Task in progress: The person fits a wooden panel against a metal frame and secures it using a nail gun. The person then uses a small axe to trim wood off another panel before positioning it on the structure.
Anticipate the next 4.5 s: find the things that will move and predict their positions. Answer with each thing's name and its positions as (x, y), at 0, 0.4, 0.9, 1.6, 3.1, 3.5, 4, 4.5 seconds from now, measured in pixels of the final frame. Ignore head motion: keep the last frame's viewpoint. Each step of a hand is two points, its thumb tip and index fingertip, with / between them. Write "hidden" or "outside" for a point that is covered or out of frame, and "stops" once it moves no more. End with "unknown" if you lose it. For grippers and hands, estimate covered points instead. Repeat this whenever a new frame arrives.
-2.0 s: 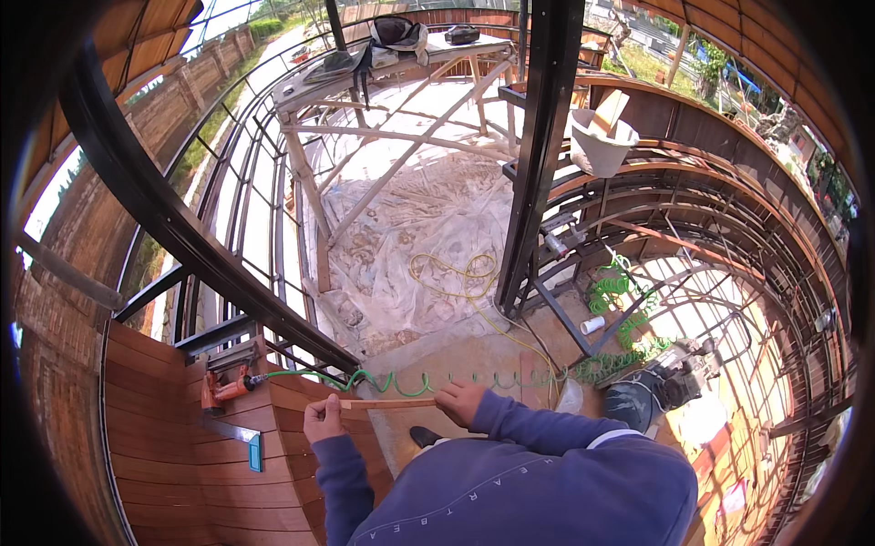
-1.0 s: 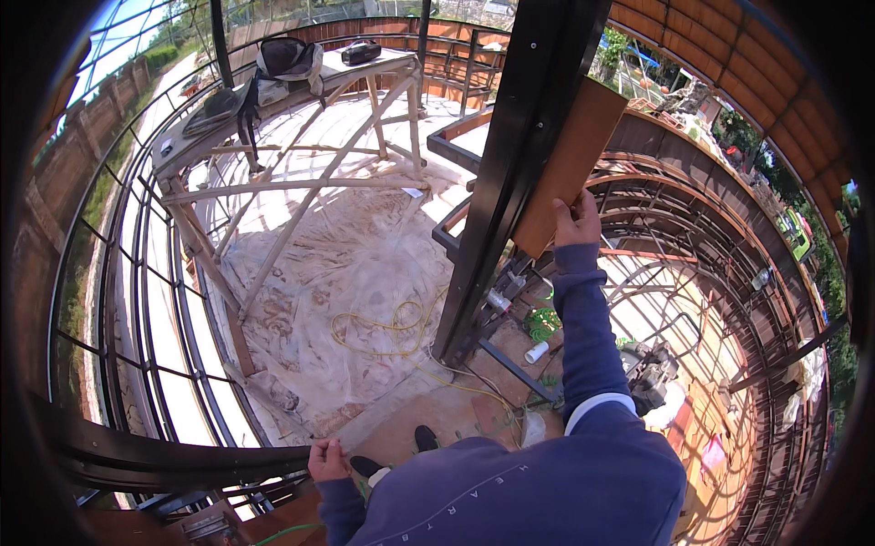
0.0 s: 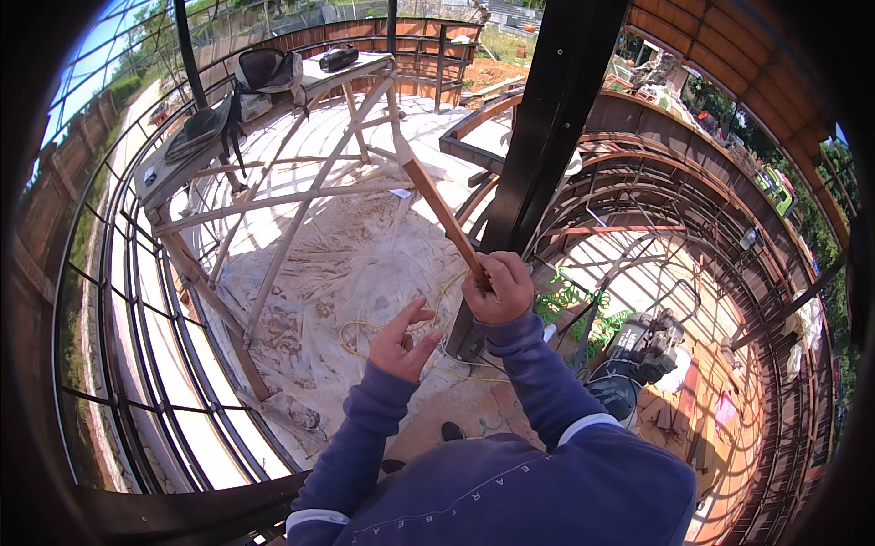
short wooden plank: (444, 216) (464, 161) (487, 117) (486, 117) (409, 284) outside outside outside
left hand: (437, 331)/(423, 303) (482, 221)/(463, 199) (486, 141)/(474, 137) (489, 141)/(477, 132) (405, 295)/(414, 293) (408, 509)/(395, 501) outside outside
right hand: (475, 273)/(483, 255) (482, 241)/(491, 217) (522, 186)/(544, 165) (520, 187)/(541, 171) (461, 333)/(455, 303) (426, 486)/(406, 482) outside outside

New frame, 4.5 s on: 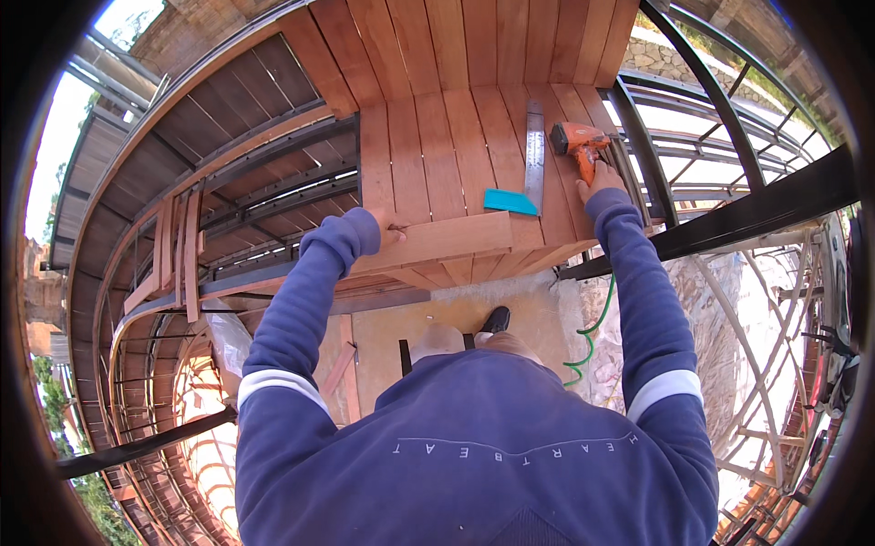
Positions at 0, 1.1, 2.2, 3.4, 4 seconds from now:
short wooden plank: (432, 243) (436, 224) (436, 224) (400, 221) (384, 220)
orange pneumatic nail gun: (585, 147) (556, 387) (547, 376) (543, 319) (535, 285)
left hand: (401, 240)/(404, 228) (436, 215)/(446, 211) (493, 262)/(497, 250) (492, 272)/(501, 252) (492, 272)/(497, 253)
right hand: (582, 183)/(598, 169) (532, 411)/(550, 405) (526, 399)/(541, 392) (528, 352)/(536, 348) (523, 321)/(530, 310)

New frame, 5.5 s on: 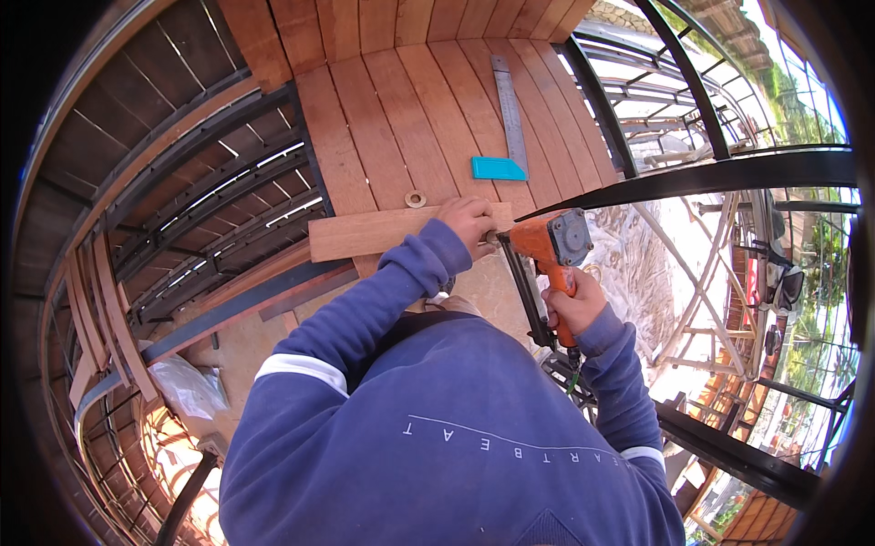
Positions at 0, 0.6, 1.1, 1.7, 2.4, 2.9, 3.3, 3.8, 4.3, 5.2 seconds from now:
orange pneumatic nail gun: (552, 254) (552, 254) (571, 270) (562, 297) (563, 260) (563, 250) (573, 254) (557, 255) (546, 250) (560, 252)
small metal ring: (491, 236) (490, 237) (493, 237) (488, 236) (431, 212) stops
left hand: (490, 248)/(490, 230) (490, 249)/(490, 231) (489, 248)/(490, 229) (485, 245)/(489, 225) (430, 224)/(425, 204) stops
right hand: (547, 293)/(542, 278) (547, 292)/(543, 279) (561, 306)/(563, 300) (546, 328)/(550, 326) (551, 298)/(550, 281) (555, 291)/(552, 272) (561, 293)/(559, 274) (548, 296)/(545, 277) (538, 294)/(535, 275) (551, 294)/(549, 273)

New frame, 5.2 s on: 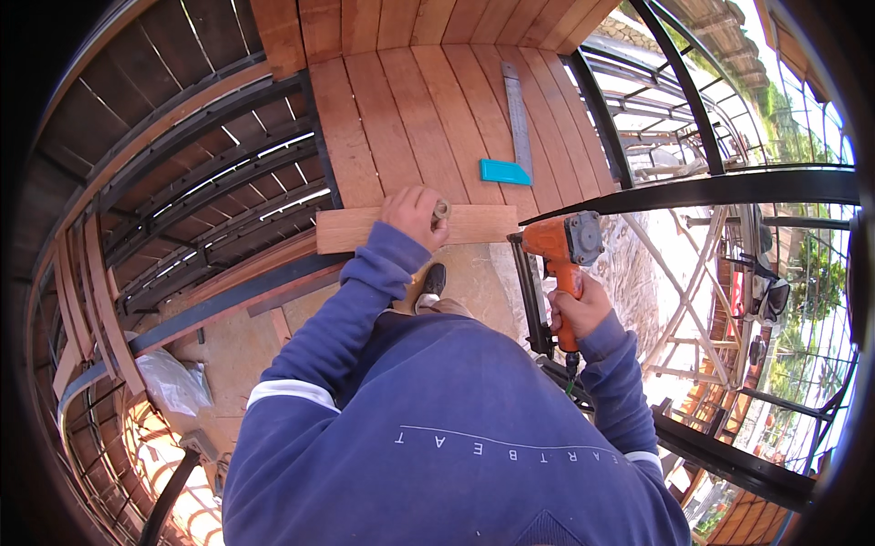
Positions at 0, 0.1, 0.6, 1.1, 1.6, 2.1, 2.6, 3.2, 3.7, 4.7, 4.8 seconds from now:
orange pneumatic nail gun: (562, 255) (561, 254) (571, 256) (565, 299) (558, 320) (553, 316) (551, 316) (548, 317) (561, 304) (567, 141) (563, 138)
small metal ring: (440, 209) (440, 208) (440, 208) (500, 235) (496, 236) (496, 237) (496, 236) (493, 236) stops
left hand: (439, 221)/(437, 203) (439, 221)/(436, 203) (441, 222)/(437, 204) (492, 245)/(496, 225) (489, 247)/(497, 230) (493, 248)/(496, 230) (492, 247)/(494, 230) (489, 245)/(492, 229) (489, 247)/(493, 230) (487, 251)/(489, 237) (486, 252)/(489, 236)
right hand: (554, 295)/(550, 275) (553, 294)/(549, 274) (559, 294)/(557, 277) (547, 326)/(551, 320) (539, 345)/(544, 335) (536, 338)/(543, 332) (534, 343)/(539, 332) (530, 343)/(536, 331) (549, 330)/(558, 314) (560, 164)/(576, 153) (556, 163)/(572, 150)

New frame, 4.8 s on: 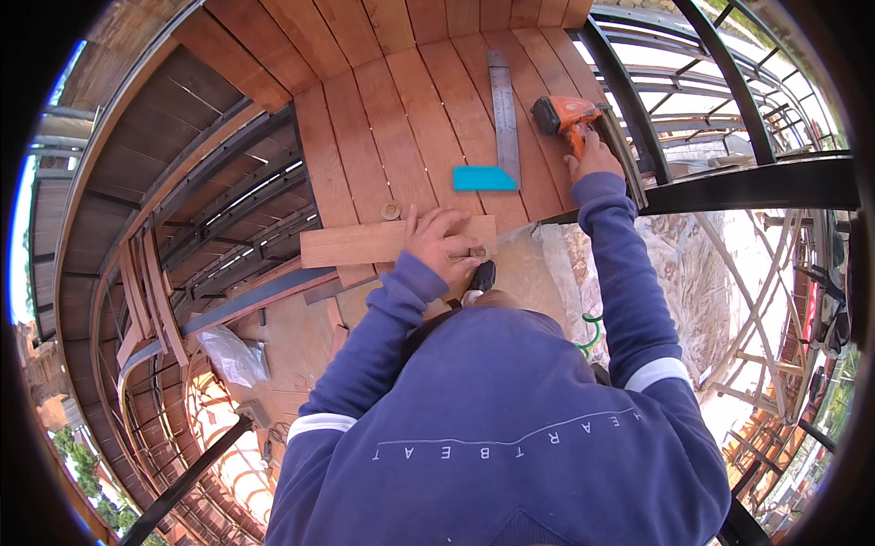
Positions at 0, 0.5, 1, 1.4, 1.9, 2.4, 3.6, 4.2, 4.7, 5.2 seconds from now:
short wooden plank: (395, 242) (395, 242) (391, 236) (395, 239) (391, 234) (397, 235) (509, 354) (574, 456) (577, 483) (597, 511)
orange pneumatic nail gun: (576, 127) (588, 143) stops
small metal ring: (477, 253) (475, 253) hidden hidden hidden (474, 245) (540, 373) (569, 463) (584, 491) (629, 493)
left hand: (472, 264)/(475, 247) (471, 265)/(475, 246) (482, 261)/(479, 244) (476, 261)/(475, 242) (454, 254)/(458, 236) (466, 258)/(471, 237) (518, 374)/(554, 363) (563, 467)/(595, 455) (591, 495)/(587, 485) (622, 516)/(608, 509)
right hand: (570, 157)/(589, 140) (528, 212)/(537, 199) (491, 250)/(493, 244) (488, 248)/(491, 245) (474, 240)/(481, 241) (495, 239)/(497, 244) (542, 380)/(529, 374) (569, 467)/(560, 464) (570, 514)/(571, 503) (470, 481)/(467, 476)

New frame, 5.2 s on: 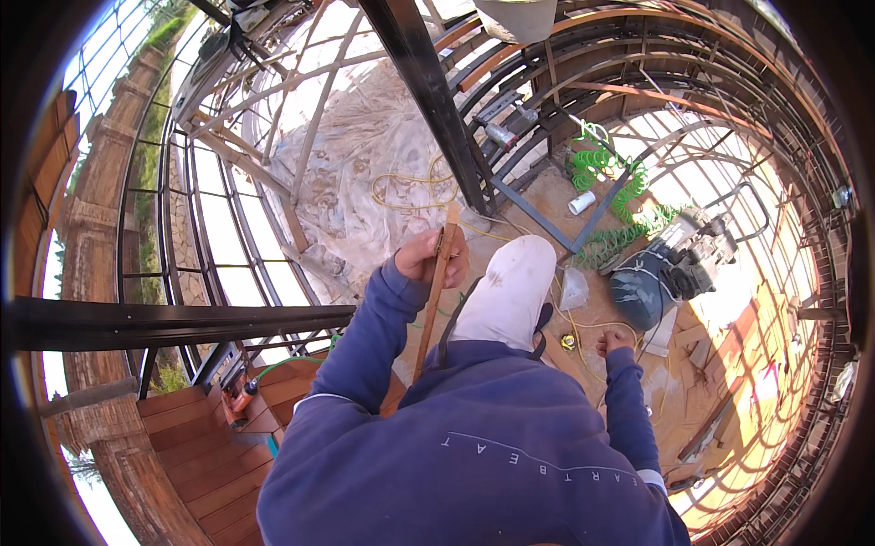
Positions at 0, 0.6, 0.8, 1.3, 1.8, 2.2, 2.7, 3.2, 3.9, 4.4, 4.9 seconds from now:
short wooden plank: (436, 293) (336, 251) (319, 221) (257, 168) (229, 179) (220, 168) (200, 155) (188, 180) (212, 163) (234, 164) (241, 174)
small axe with wooden handle: (201, 66) (201, 66) (201, 66) (201, 66) (201, 66) (201, 66) (198, 68) (214, 66) (171, 128) (198, 171) (205, 183)
small metal ring: (405, 247) (339, 182) (318, 162) (258, 139) (228, 154) (215, 153) (193, 150) (177, 181) (194, 179) (213, 189) (221, 201)
left hand: (431, 238)/(451, 252) (324, 187)/(327, 175) (307, 169)/(307, 163) (252, 143)/(256, 143) (223, 156)/(226, 159) (210, 154)/(212, 159) (189, 152)/(191, 156) (175, 181)/(177, 187) (193, 177)/(196, 187) (212, 185)/(220, 195) (222, 196)/(226, 207)
right hand: (606, 332)/(602, 336) (589, 326)/(588, 329) (551, 243)/(552, 240) (398, 139)/(401, 135) (442, 155)/(451, 153) (360, 117)/(365, 115) (221, 58)/(218, 55) (232, 55)/(230, 52) (191, 131)/(187, 134) (212, 160)/(207, 168) (214, 172)/(209, 180)

